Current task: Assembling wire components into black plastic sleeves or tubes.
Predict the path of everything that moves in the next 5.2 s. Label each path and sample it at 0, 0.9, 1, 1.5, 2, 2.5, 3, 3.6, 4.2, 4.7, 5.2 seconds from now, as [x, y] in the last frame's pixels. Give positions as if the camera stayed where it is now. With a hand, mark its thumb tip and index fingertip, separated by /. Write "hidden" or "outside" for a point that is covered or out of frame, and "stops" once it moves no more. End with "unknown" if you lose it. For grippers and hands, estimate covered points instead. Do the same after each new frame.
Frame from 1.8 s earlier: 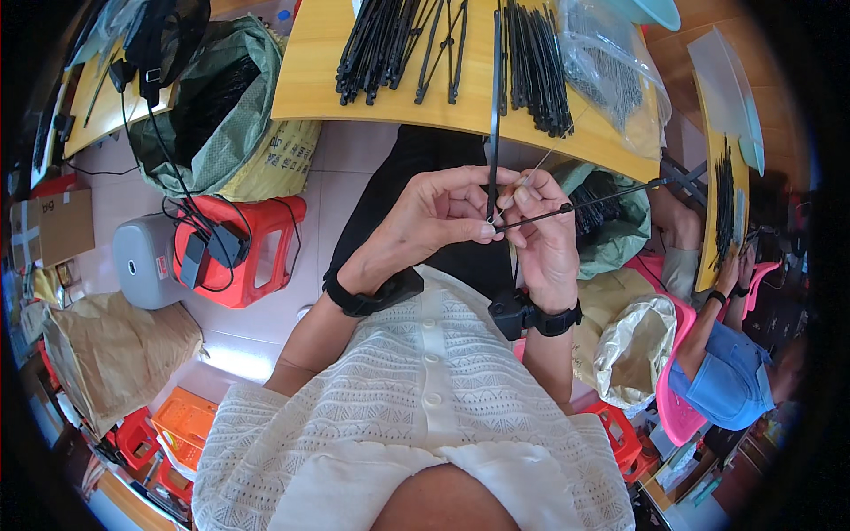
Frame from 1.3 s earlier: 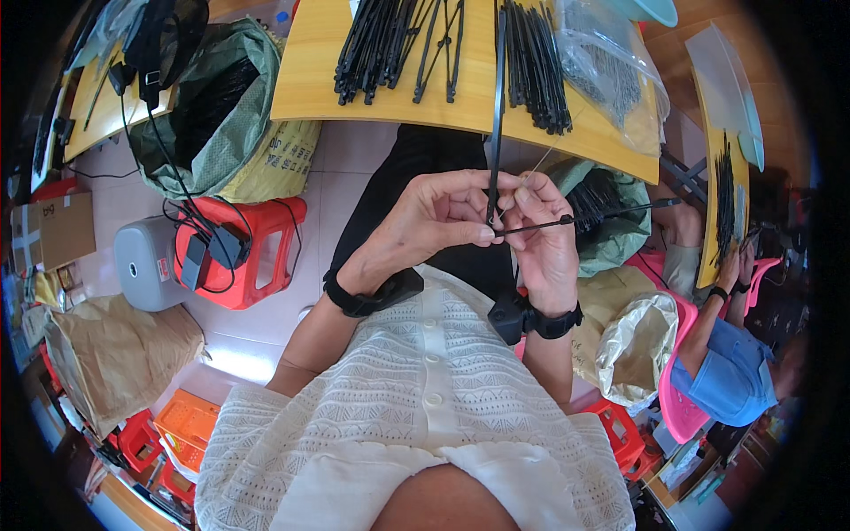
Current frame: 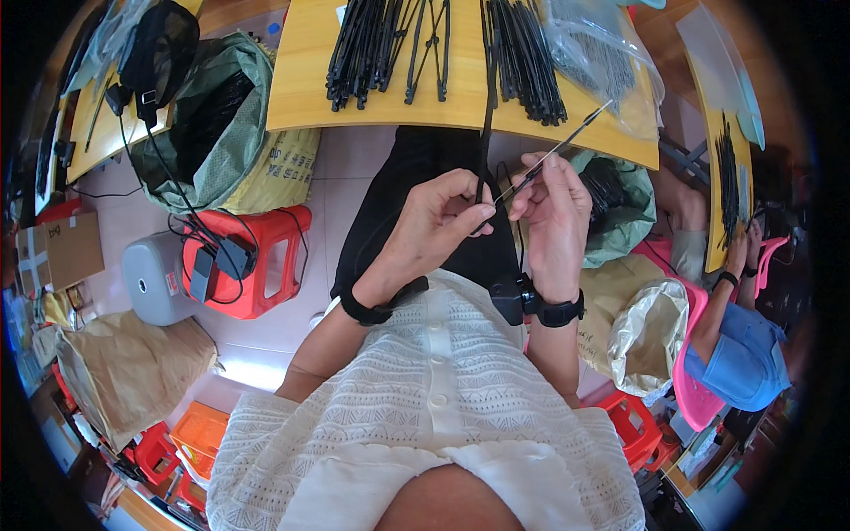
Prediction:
black hinged plastic rib: [486, 143] [474, 145] [478, 148] [482, 154] [513, 178] [514, 198] [505, 180] [547, 47] hidden hidden hidden
thin metal wire: [545, 159] [534, 161] [535, 160] [522, 181] [542, 189] [538, 205] [525, 167] hidden hidden hidden hidden
left hand: [491, 210]/[482, 212] [483, 209]/[480, 207] [483, 210]/[482, 207] [489, 219]/[483, 219] [493, 234]/[482, 235] [484, 240]/[481, 235] [494, 243]/[500, 229] [484, 146]/[485, 115] [508, 81]/[497, 40] [440, 111]/[443, 92] [430, 86]/[420, 74]
right hand: [554, 161]/[529, 160] [526, 164]/[519, 154] [525, 163]/[517, 154] [523, 175]/[544, 145] [536, 192]/[559, 161] [529, 206]/[554, 170] [515, 188]/[554, 146] [536, 91]/[544, 81] [637, 98]/[635, 96] [633, 84]/[639, 83] [638, 97]/[637, 94]

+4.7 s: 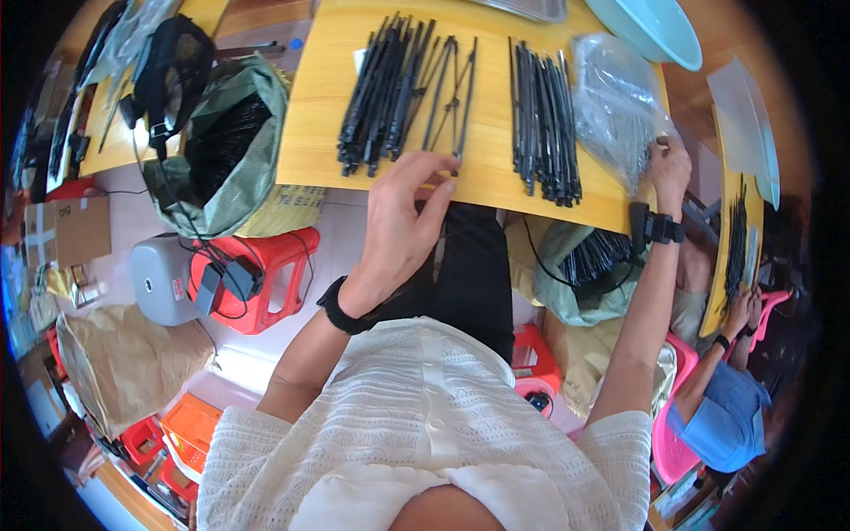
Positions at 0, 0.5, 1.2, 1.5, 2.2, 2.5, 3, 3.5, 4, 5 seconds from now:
black hinged plastic rib: [466, 101] [466, 101] [436, 65] [399, 50] [344, 135] [387, 139] [430, 167] [481, 200] [479, 198] [485, 205]
thin metal wire: hidden hidden hidden hidden hidden hidden [658, 198] [533, 229] [528, 224] [528, 238]
left hand: [446, 185]/[451, 163] [439, 152]/[431, 136] [425, 115]/[411, 114] [413, 113]/[411, 107] [389, 207]/[380, 189] [431, 226]/[424, 194] [454, 255]/[449, 216] [483, 285]/[486, 240] [479, 290]/[482, 245] [482, 302]/[484, 259]
right hand: [651, 143]/[658, 142] [655, 159]/[655, 154] [653, 185]/[651, 183] [646, 171]/[646, 169] [649, 148]/[647, 151] [672, 197]/[674, 200] [637, 222]/[634, 215] [536, 238]/[536, 233] [516, 243]/[512, 236] [525, 245]/[522, 239]

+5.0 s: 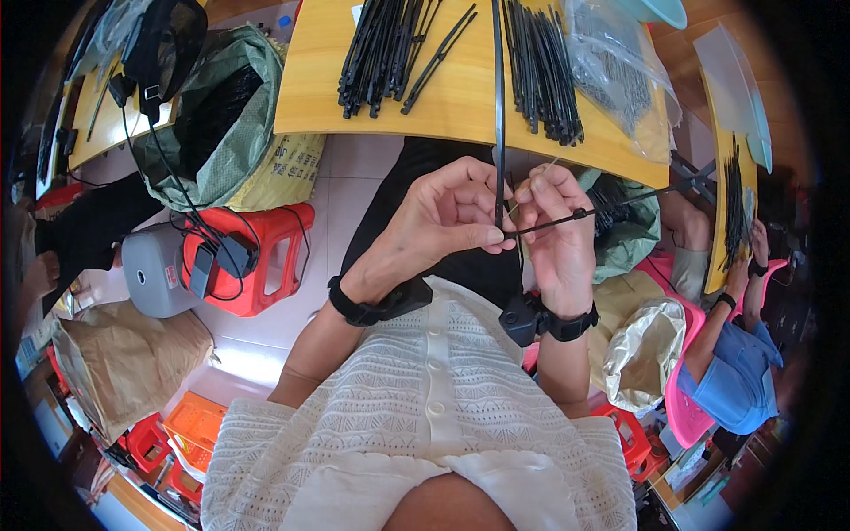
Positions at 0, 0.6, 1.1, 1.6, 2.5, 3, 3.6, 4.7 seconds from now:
black hinged plastic rib: [501, 130] [472, 130] [483, 133] [493, 150] [497, 157] [488, 161] [502, 81] hidden
thin metal wire: [542, 173] [554, 140] [552, 173] [552, 172] [540, 169] [532, 156] hidden hidden
left hand: [502, 236]/[501, 192] [497, 221]/[493, 212] [496, 221]/[491, 219] [499, 231]/[492, 230] [495, 227]/[497, 216] [495, 223]/[492, 214] [508, 146]/[508, 124] unknown
right hand: [541, 179]/[535, 175] [558, 185]/[540, 175] [557, 166]/[542, 159] [545, 174]/[576, 136] [522, 183]/[551, 141] [513, 181]/[547, 129] [514, 174]/[522, 140] unknown

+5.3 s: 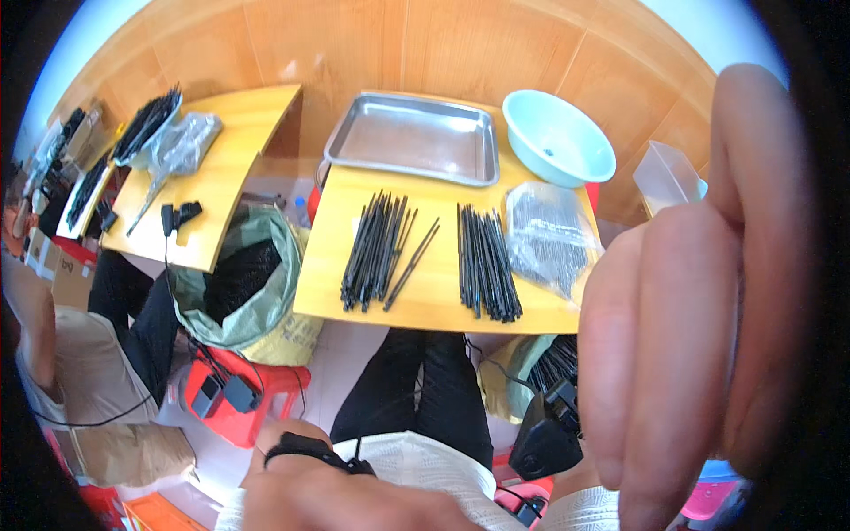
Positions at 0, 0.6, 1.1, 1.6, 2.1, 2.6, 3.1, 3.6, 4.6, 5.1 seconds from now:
black hinged plastic rib: [412, 265] [412, 265] [412, 265] [412, 265] [420, 252] [422, 286] [424, 293] [416, 293] [413, 304] [447, 323]
right hand: [603, 438]/[718, 53] [452, 190]/outside [444, 476]/[495, 200] [548, 335]/[548, 316] [496, 349]/[493, 339] [427, 321]/[428, 312] [447, 332]/[446, 326] [562, 268]/[566, 267] [570, 352]/[571, 346] [491, 357]/[487, 348]

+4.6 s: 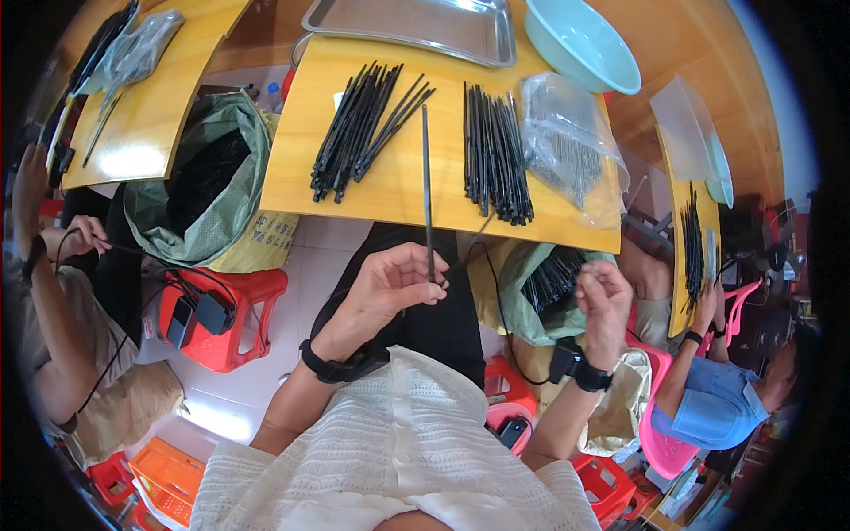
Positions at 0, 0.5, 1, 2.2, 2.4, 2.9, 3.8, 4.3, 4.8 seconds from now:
black hinged plastic rib: [428, 199] [467, 226] [465, 232] [462, 236] [448, 233] [432, 226] [450, 219] [444, 227] [440, 239]
thin metal wire: hidden [508, 260] [498, 268] [501, 263] [502, 236] [490, 230] [493, 230] [486, 235] [477, 240]
left hand: [439, 289]/[441, 270] [472, 315]/[475, 267] [471, 318]/[476, 263] [462, 305]/[459, 304] [458, 299]/[447, 304] [449, 290]/[444, 292] [446, 285]/[434, 288] [445, 292]/[439, 292] [442, 296]/[439, 291]
right hand: [584, 276]/[586, 269] [505, 271]/[500, 259] [483, 291]/[483, 280] [485, 287]/[482, 277] [504, 268]/[499, 255] [472, 261]/[477, 253] [478, 242]/[493, 224] [476, 247]/[491, 227] [466, 250]/[479, 230]

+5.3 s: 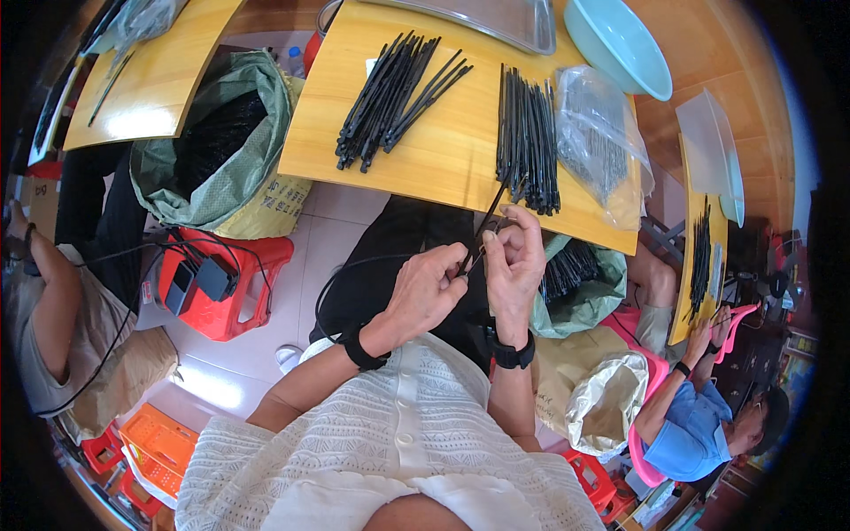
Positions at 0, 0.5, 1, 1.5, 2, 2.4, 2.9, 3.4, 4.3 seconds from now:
black hinged plastic rib: [483, 226] [491, 221] [548, 157] hidden hidden hidden hidden hidden hidden
black hinged plastic rib: [432, 105] [432, 105] [432, 105] [432, 105] [441, 124] [459, 128] [456, 168] [385, 152] [377, 160]
left hand: [457, 278]/[456, 273] [472, 285]/[479, 261] [472, 279]/[475, 255] [455, 269]/[461, 256] [449, 268]/[454, 257] [442, 264]/[448, 254] [452, 220]/[465, 214] [418, 211]/[424, 194] [415, 229]/[421, 203]
right hand: [486, 235]/[504, 209] [499, 232]/[513, 207] [543, 173]/[555, 157] [440, 141]/[435, 118] [449, 166]/[458, 141] [469, 175]/[476, 165] [450, 235]/[454, 224] [606, 207]/[605, 203] [601, 163]/[602, 171]

